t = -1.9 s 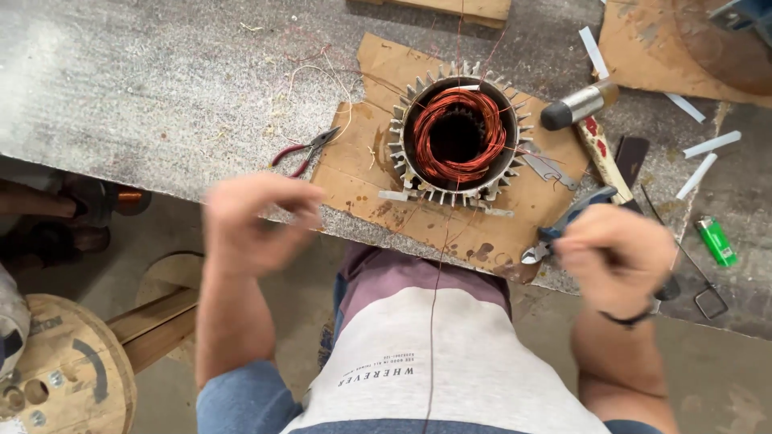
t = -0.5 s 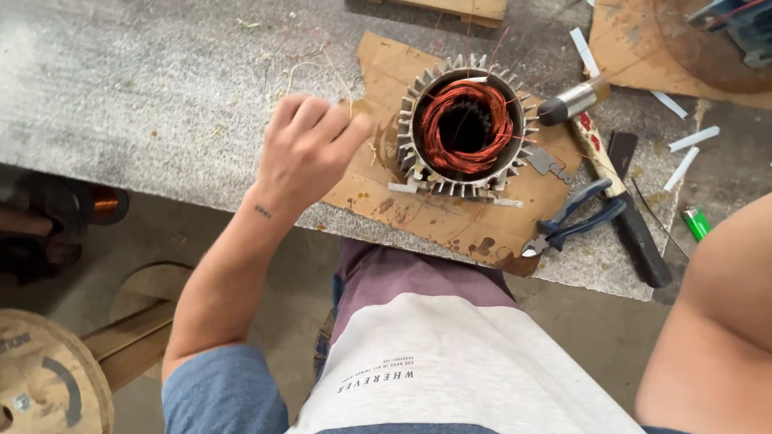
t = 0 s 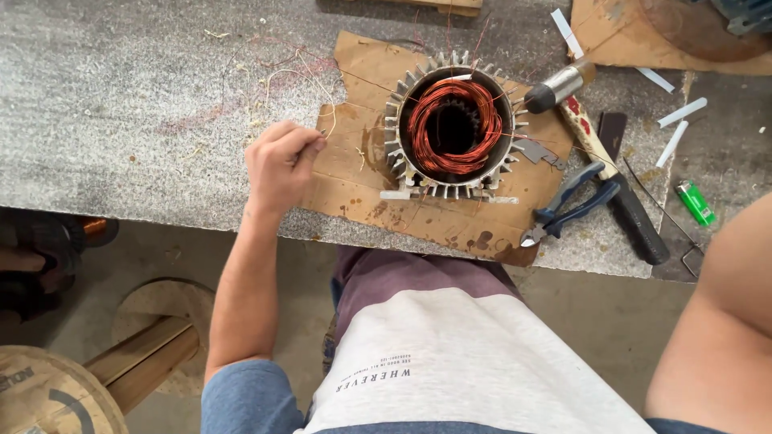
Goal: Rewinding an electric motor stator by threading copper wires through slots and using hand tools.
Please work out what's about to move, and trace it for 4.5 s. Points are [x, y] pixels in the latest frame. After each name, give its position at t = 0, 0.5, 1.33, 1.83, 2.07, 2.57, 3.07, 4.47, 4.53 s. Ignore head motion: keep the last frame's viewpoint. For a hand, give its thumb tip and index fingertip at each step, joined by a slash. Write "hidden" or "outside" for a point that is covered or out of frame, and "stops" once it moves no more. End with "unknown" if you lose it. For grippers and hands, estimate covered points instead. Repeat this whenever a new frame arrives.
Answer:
finned motor stator with copper windings: [455, 125] [455, 125] [455, 125] [455, 125] [455, 125] [446, 131] [436, 141] [443, 135] [444, 134]
left hand: [322, 137]/[322, 144] [317, 165]/[314, 135] [552, 111]/[574, 120] unknown

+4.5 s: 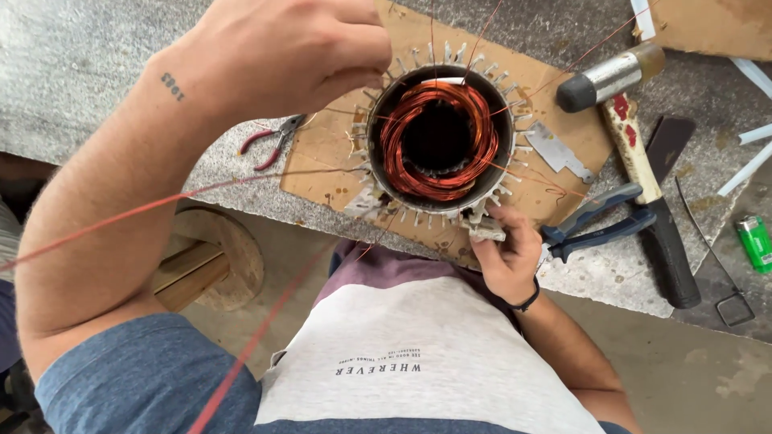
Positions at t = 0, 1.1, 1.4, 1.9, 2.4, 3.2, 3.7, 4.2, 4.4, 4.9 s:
finned motor stator with copper windings: [439, 139] [436, 139] [436, 140] [436, 137] [434, 132] [400, 166] [408, 162] [414, 160] stops
left hand: [381, 75]/[358, 68] [431, 186]/[418, 96] [408, 210]/[418, 95] [352, 193]/[404, 95] [378, 205]/[395, 95] [393, 245]/[350, 155] [387, 202]/[351, 144] [390, 193]/[369, 137] [409, 188]/[379, 111] [387, 177]/[391, 97]
right hand: [478, 229]/[490, 214] [476, 230]/[488, 212] [474, 232]/[487, 212] [479, 227]/[493, 208] [503, 196]/[507, 188] [403, 254]/[420, 201] [411, 246]/[418, 203] [411, 252]/[422, 205] stops

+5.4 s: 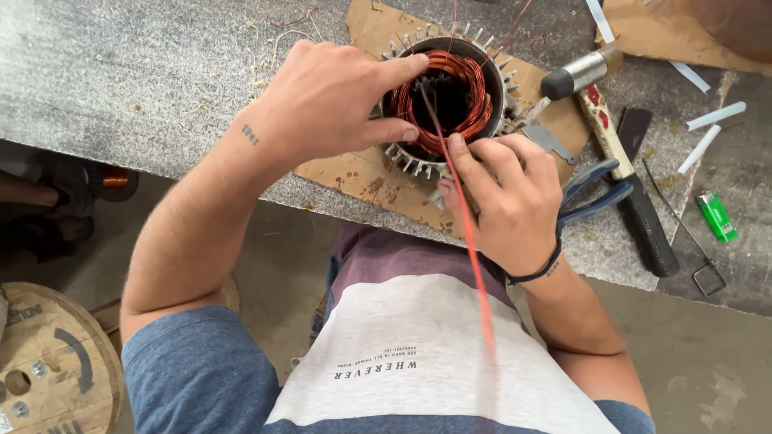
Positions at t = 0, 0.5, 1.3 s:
left hand: [416, 132]/[422, 57] [425, 123]/[423, 54] [381, 70]/[407, 60]

